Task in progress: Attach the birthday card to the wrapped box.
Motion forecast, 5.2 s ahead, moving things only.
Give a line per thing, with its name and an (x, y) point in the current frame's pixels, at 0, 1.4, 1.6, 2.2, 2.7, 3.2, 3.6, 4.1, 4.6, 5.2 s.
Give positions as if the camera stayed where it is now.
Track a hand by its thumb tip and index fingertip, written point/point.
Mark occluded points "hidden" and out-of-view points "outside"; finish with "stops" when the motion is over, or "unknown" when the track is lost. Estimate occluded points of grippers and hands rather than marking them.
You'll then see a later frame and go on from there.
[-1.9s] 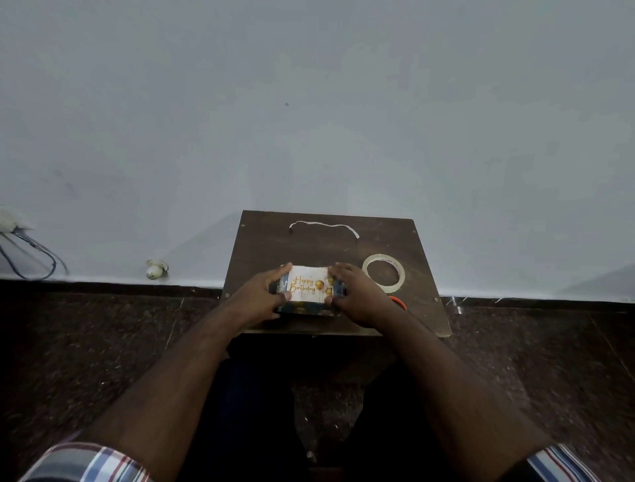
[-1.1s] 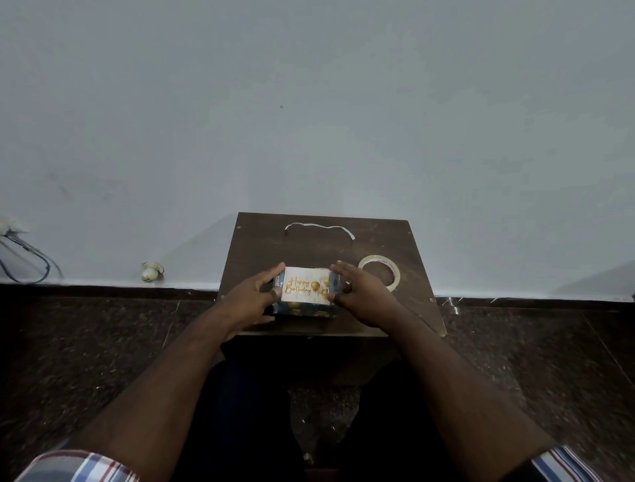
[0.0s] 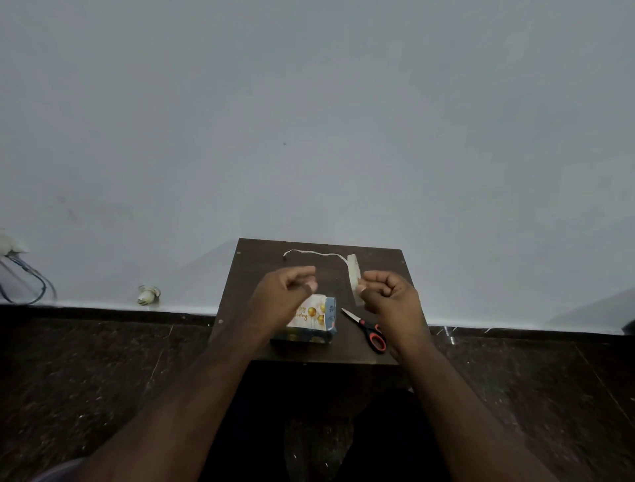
roll of clear tape: (355, 279) (291, 289) (292, 295) (290, 322) (288, 326) (292, 341) (291, 342) (286, 340) (286, 344) (281, 343)
red and black scissors: (368, 329) (368, 329) (368, 329) (368, 329) (368, 329) (368, 329) (368, 329) (368, 329) (366, 328) (368, 306)
left hand: (314, 282)/(313, 264) (302, 310)/(295, 272) (302, 312)/(295, 272) (307, 311)/(312, 283) (298, 302)/(307, 294) (293, 298)/(300, 291) (289, 296)/(297, 289) (291, 299)/(295, 275) (287, 304)/(289, 274) (283, 304)/(287, 273)
right hand: (361, 289)/(362, 277) (312, 304)/(307, 307) (314, 295)/(313, 304) (309, 295)/(313, 296) (291, 343)/(304, 281) (282, 341)/(289, 300) (279, 337)/(284, 306) (281, 322)/(282, 298) (382, 335)/(389, 337) (378, 320)/(382, 325)

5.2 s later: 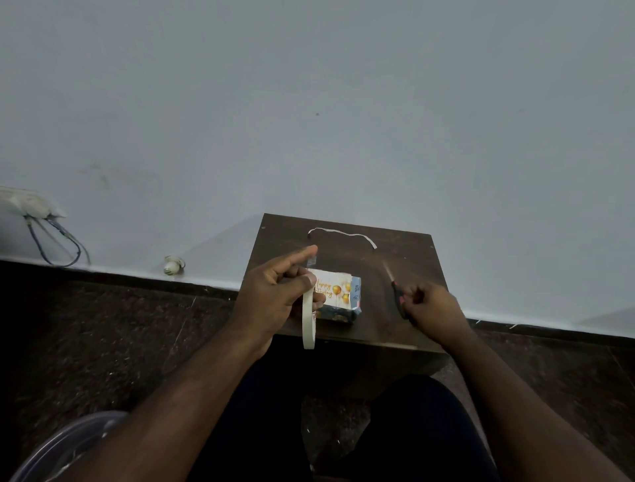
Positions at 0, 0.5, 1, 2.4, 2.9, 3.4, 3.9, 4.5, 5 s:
roll of clear tape: (309, 316) (305, 318) (306, 319) (299, 315) (310, 323) (309, 325) (304, 321) (327, 310) (330, 300)
red and black scissors: (396, 288) (355, 286) (351, 283) (397, 305) (402, 308) (408, 311) stops
small piece of clear tape: hidden hidden hidden (301, 256) (314, 256) (317, 256) (325, 255) (344, 264) (350, 259)
left hand: (311, 278)/(316, 246) (311, 277)/(315, 246) (311, 279)/(318, 246) (306, 274)/(304, 239) (318, 283)/(316, 240) (321, 283)/(319, 238) (315, 282)/(321, 237) (313, 275)/(316, 242) (308, 269)/(306, 252)
right hand: (405, 304)/(409, 308) (375, 301)/(360, 284) (370, 289)/(352, 275) (408, 318)/(417, 323) (360, 282)/(364, 271) (318, 263)/(327, 257) (333, 262)/(340, 251) (344, 287)/(351, 263) (347, 286)/(362, 250)

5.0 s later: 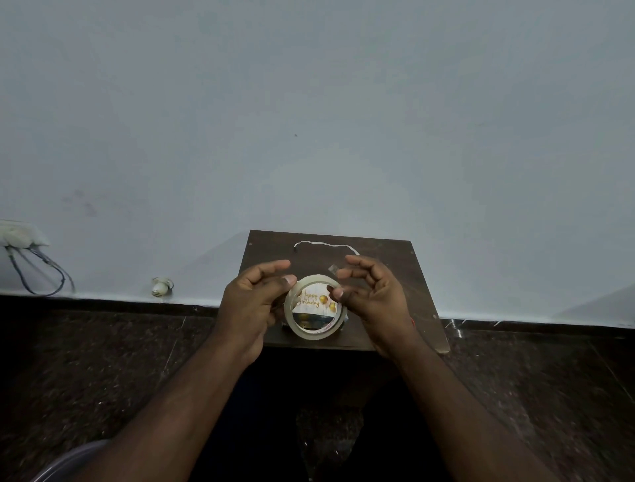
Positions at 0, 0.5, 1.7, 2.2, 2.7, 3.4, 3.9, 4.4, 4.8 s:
roll of clear tape: (315, 307) (324, 313) (376, 270) (383, 266) (383, 266) (383, 266) (383, 266) (383, 266) (377, 272)
small piece of clear tape: (333, 269) (336, 277) (390, 259) (386, 247) (338, 284) (338, 284) (335, 285) (339, 289) hidden
left hand: (294, 281)/(292, 265) (303, 294)/(308, 282) (325, 304)/(330, 280) (327, 306)/(331, 282) (327, 307)/(326, 275) (328, 304)/(332, 280) (328, 303)/(332, 280) (328, 303)/(331, 281) (321, 303)/(323, 288)
right hand: (332, 294)/(344, 260) (336, 293)/(350, 260) (384, 270)/(398, 256) (387, 255)/(392, 247) (340, 288)/(344, 277) (343, 285)/(344, 278) (344, 285)/(347, 290) (337, 292)/(352, 294) (379, 286)/(380, 288)

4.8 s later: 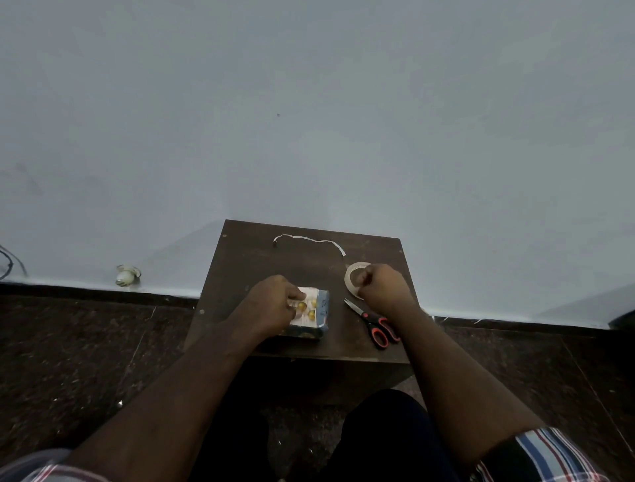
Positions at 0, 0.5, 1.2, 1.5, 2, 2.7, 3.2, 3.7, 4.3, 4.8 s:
roll of clear tape: (363, 280) (367, 280) (301, 307) (294, 318) (291, 317) (279, 326) (253, 348) (255, 353) (263, 361) (265, 366)
left hand: (299, 310)/(303, 292) (289, 301)/(299, 296) (309, 297)/(305, 269) (298, 321)/(301, 278) (297, 321)/(300, 277) (296, 310)/(296, 270) (272, 287)/(279, 287) (267, 287)/(274, 287) (274, 297)/(275, 282) (271, 304)/(277, 283)
right hand: (364, 291)/(365, 293) (384, 298)/(374, 295) (329, 317)/(326, 300) (315, 273)/(311, 256) (314, 272)/(305, 255) (305, 271)/(292, 261) (281, 297)/(285, 265) (260, 337)/(266, 289) (268, 330)/(266, 298) (289, 305)/(287, 286)

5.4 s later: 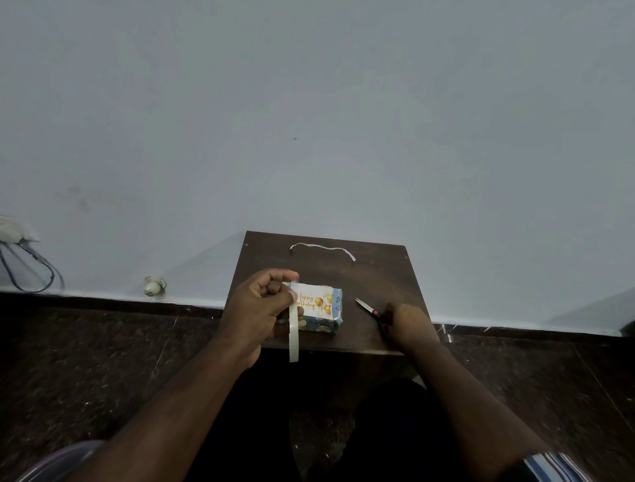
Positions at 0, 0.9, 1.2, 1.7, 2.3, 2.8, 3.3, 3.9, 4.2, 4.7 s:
red and black scissors: (379, 316) (333, 303) (326, 301) (324, 293) (322, 293) (347, 303) (387, 316) (394, 323) stops
small piece of clear tape: hidden hidden hidden hidden (290, 279) (289, 275) (295, 274) (304, 271) (300, 268) (307, 270)
left hand: (292, 294)/(299, 278) (291, 293)/(294, 275) (291, 294)/(298, 274) (290, 295)/(298, 274) (292, 295)/(296, 273) (287, 292)/(293, 268) (293, 298)/(297, 268) (303, 300)/(307, 264) stops
right hand: (384, 320)/(388, 320) (357, 317)/(343, 301) (347, 309)/(334, 296) (343, 298)/(332, 290) (344, 299)/(331, 291) (362, 316)/(355, 307) (392, 317)/(397, 323) (308, 275)/(313, 273) (313, 277)/(318, 270) (311, 276)/(319, 267)

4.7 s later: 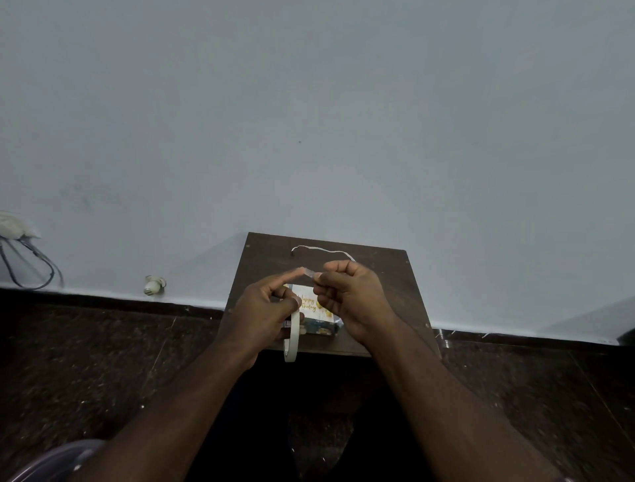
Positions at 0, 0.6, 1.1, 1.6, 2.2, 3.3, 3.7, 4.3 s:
roll of clear tape: (292, 333) (290, 328) (291, 328) (291, 329) (292, 328) (300, 316) (297, 315) (297, 322)
small piece of clear tape: (310, 273) (337, 314) (333, 316) (332, 317) hidden hidden hidden hidden
left hand: (301, 299)/(308, 265) (292, 294)/(293, 269) (291, 294)/(292, 269) (291, 293)/(291, 268) (292, 294)/(297, 271) (299, 289)/(304, 284) (294, 285)/(301, 284) (292, 282)/(299, 280)
right hand: (314, 279)/(322, 270) (337, 316)/(341, 311) (332, 318)/(341, 319) (326, 317)/(341, 315) (333, 318)/(350, 327) (307, 286)/(305, 289) (295, 312)/(300, 274) (283, 320)/(292, 292)

